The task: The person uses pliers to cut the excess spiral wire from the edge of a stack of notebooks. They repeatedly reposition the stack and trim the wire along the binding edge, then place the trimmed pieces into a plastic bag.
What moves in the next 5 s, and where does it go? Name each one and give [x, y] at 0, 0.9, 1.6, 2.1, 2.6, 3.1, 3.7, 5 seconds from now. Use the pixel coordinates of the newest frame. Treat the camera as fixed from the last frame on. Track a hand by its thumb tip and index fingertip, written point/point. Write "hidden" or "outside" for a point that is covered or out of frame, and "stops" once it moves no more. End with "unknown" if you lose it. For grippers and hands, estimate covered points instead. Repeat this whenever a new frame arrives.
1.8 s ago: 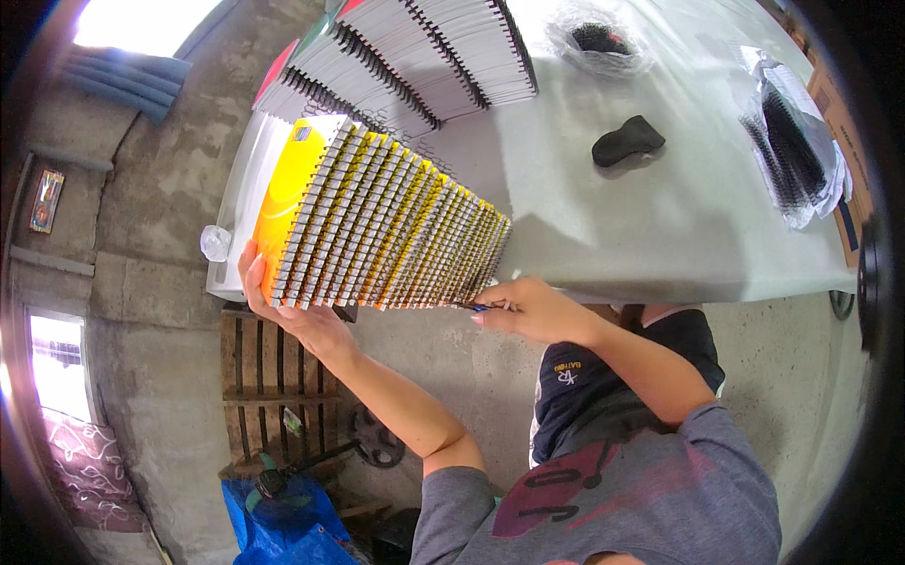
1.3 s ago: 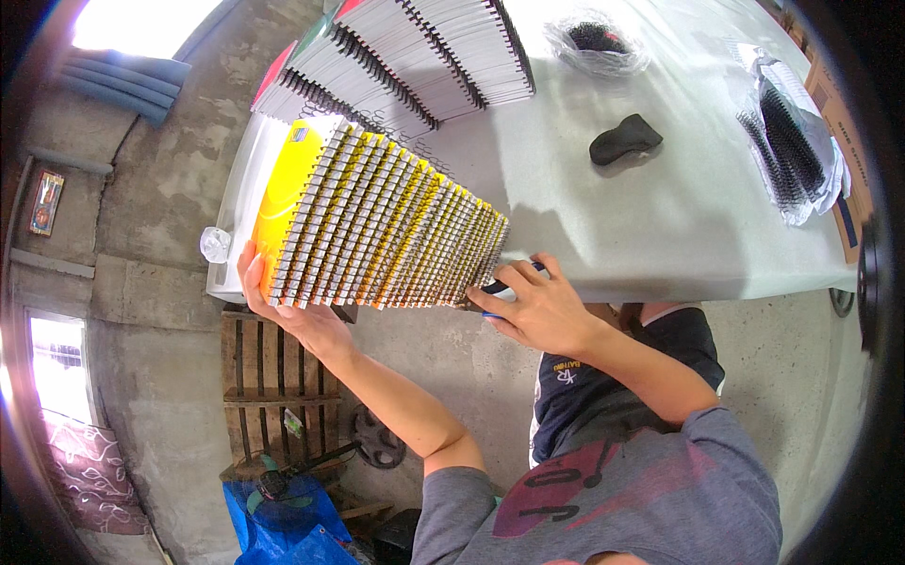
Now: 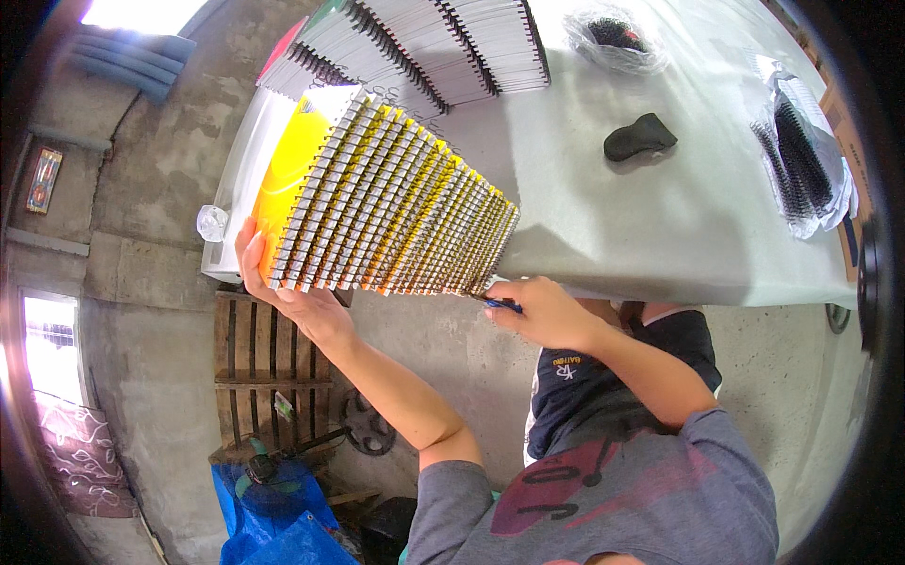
right hand: [493, 318]/[487, 298] [500, 319]/[494, 294] [514, 313]/[503, 280] [501, 317]/[502, 302] [512, 317]/[508, 288] [511, 318]/[505, 290] stops

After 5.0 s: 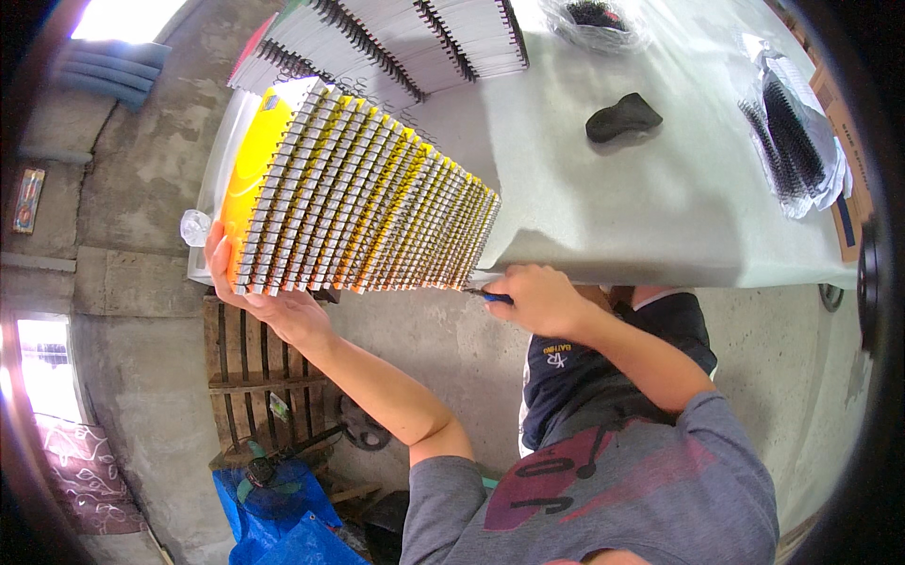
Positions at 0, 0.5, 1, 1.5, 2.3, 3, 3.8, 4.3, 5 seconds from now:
stack of yellow-orange spiral notebooks: hidden [352, 195] [354, 197] hidden hidden [363, 187] [403, 156] [417, 146] [469, 123]
blue-handled cutting pliers: [492, 297] [496, 298] [541, 297] [700, 195] stops
right hand: [494, 308]/[489, 287] [491, 311]/[491, 302] [535, 316]/[527, 285] [653, 219]/[658, 190] [495, 242]/[481, 227] [459, 178]/[436, 205] [497, 225]/[491, 175] [476, 264]/[500, 169] [546, 211]/[519, 186]

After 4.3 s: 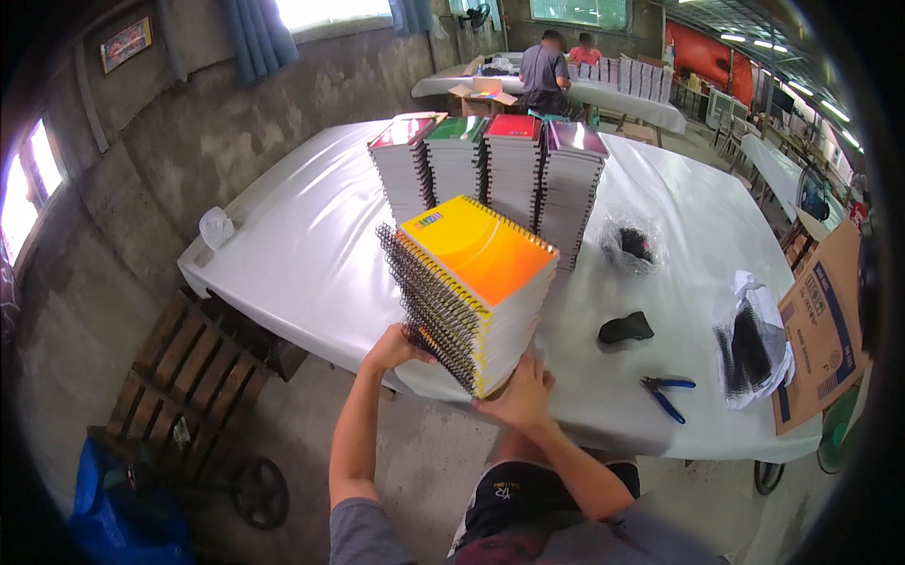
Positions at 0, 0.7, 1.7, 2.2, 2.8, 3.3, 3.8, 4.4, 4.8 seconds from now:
stack of yellow-orange spiral notebooks: [471, 294] [519, 295] [496, 301] [486, 298] [494, 301] [483, 299] [482, 300] [484, 298] [460, 302]
left hand: [431, 362]/[432, 341] [481, 410]/[464, 397] [473, 390]/[462, 380] [470, 390]/[456, 383] [367, 407]/[436, 330] unknown
right hand: [478, 404]/[528, 339] [546, 382]/[530, 357] [533, 371]/[518, 307] [528, 372]/[510, 318] [535, 358]/[527, 289] [550, 320]/[524, 284] [622, 302]/[576, 227] [623, 268]/[567, 207] [580, 291]/[535, 258]

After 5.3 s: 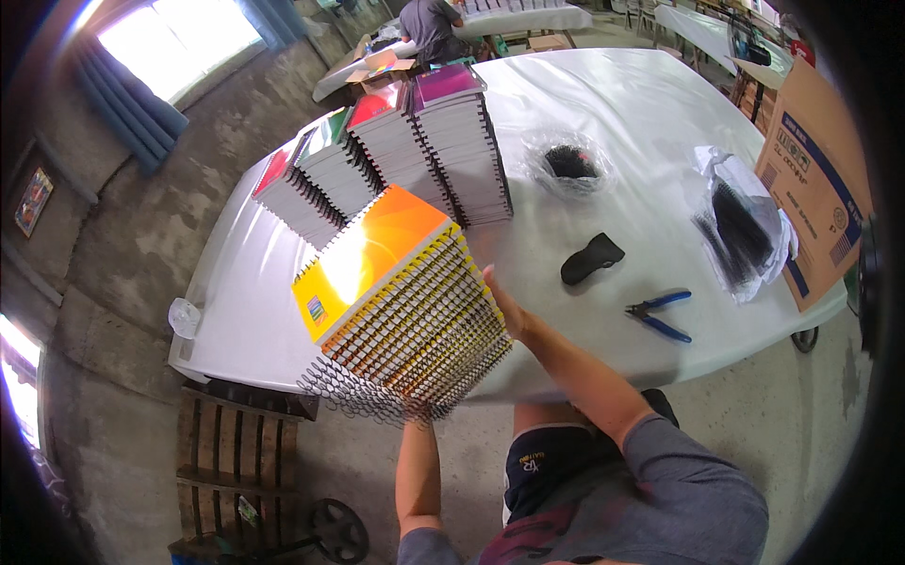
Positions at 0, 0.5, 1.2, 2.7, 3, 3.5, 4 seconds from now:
right hand: [495, 257]/[445, 249] [526, 292]/[490, 288] [519, 304]/[484, 325] [469, 405]/[454, 410] [472, 409]/[458, 412] [655, 335]/[657, 280] [575, 332]/[572, 278]

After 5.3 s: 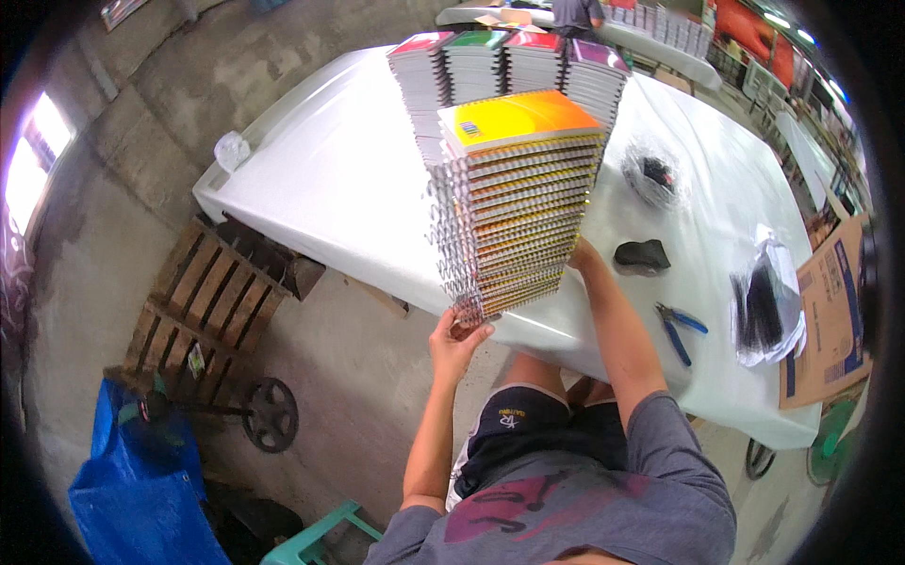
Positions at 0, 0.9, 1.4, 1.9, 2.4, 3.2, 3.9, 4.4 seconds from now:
blue-handled cutting pliers: [677, 326] [640, 323] [562, 343] [598, 361] [509, 332] [503, 332] [501, 331] [512, 329]
left hand: [488, 325]/[474, 308] [465, 319]/[464, 313] [393, 331]/[399, 323] [448, 385]/[438, 372] [467, 320]/[468, 312] [466, 321]/[466, 316] [466, 325]/[465, 318] [448, 331]/[449, 322]
right hand: [546, 206]/[530, 200] [633, 341]/[647, 309] [563, 361]/[572, 325] [586, 376]/[592, 338] [521, 358]/[524, 322] [518, 360]/[520, 331] [513, 351]/[513, 320] [523, 351]/[526, 315]

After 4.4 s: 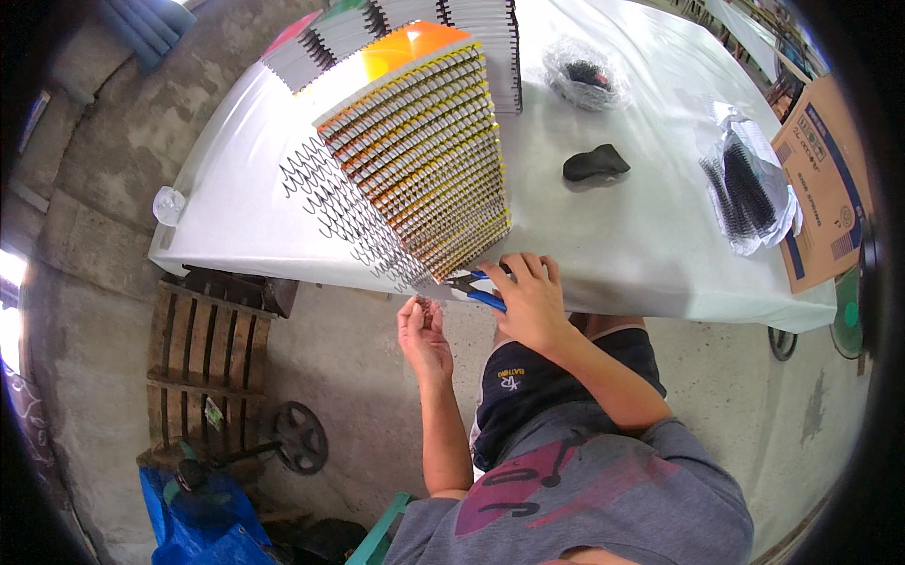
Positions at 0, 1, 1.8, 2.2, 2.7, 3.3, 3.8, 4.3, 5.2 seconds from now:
blue-handled cutting pliers: [477, 285] [470, 288] [465, 284] [479, 279] [523, 200] [523, 209] [475, 280] [465, 278] [459, 278]
bunch of black spiral wire offcuts: [424, 308] [411, 303] [415, 306] [417, 304] [409, 291] [407, 292] [405, 299] stops
left hand: [413, 307]/[413, 297] [419, 286]/[416, 278] [416, 289]/[423, 281] [403, 298]/[403, 280] [423, 268]/[417, 266] [413, 276]/[417, 273] [411, 277]/[412, 274] [411, 279]/[410, 275] [417, 285]/[412, 279]
right hand: [497, 303]/[486, 267] [492, 308]/[480, 272] [486, 303]/[473, 270] [494, 293]/[487, 259] [487, 218]/[507, 193] [494, 223]/[512, 197] [492, 298]/[482, 260] [484, 296]/[472, 258] [481, 294]/[467, 258]

